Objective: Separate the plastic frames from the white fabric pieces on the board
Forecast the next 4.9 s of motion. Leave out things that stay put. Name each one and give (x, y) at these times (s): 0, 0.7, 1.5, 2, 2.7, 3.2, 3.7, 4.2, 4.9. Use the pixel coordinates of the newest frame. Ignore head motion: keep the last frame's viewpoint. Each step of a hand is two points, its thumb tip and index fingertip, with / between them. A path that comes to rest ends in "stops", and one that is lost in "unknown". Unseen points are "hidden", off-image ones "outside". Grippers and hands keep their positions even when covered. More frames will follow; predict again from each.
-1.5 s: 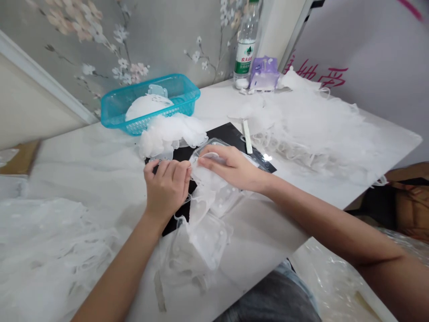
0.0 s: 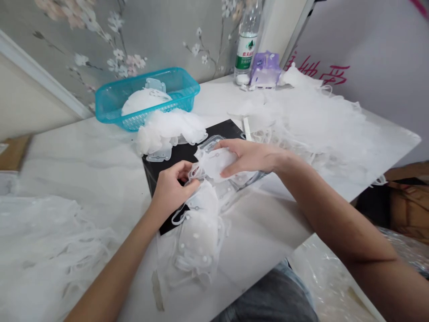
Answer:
clear plastic frame with white pad: (217, 164) (234, 122) (206, 152) (203, 154) (210, 149) (202, 153) (187, 172) (190, 177) (188, 179)
white fabric strip with plastic frames: (200, 224) (198, 226) (197, 230) (196, 230) (198, 231) stops
flat white stick tool: (247, 130) (247, 130) (247, 130) (247, 130) (247, 130) (247, 130) (248, 133) (257, 131) (252, 131)
left hand: (196, 181)/(195, 174) (195, 179)/(193, 170) (191, 170)/(192, 169) (190, 172)/(192, 173) (193, 172)/(194, 175) (197, 170)/(198, 172) (197, 173)/(195, 162) (201, 179)/(199, 167) (205, 176)/(203, 178)
right hand: (224, 175)/(214, 159) (238, 106)/(242, 112) (213, 142)/(216, 147) (206, 145)/(206, 154) (199, 153)/(206, 159) (203, 165)/(198, 160) (246, 137)/(256, 138) (259, 138)/(264, 138) (252, 138)/(257, 134)

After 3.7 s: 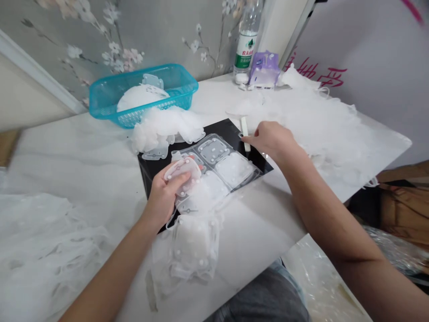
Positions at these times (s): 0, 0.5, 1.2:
flat white stick tool: (245, 133) (254, 131) (250, 131)
left hand: (194, 173)/(192, 162) (198, 179)/(196, 166) (202, 176)/(200, 177)
right hand: (244, 137)/(253, 139) (257, 138)/(261, 138) (250, 138)/(254, 134)

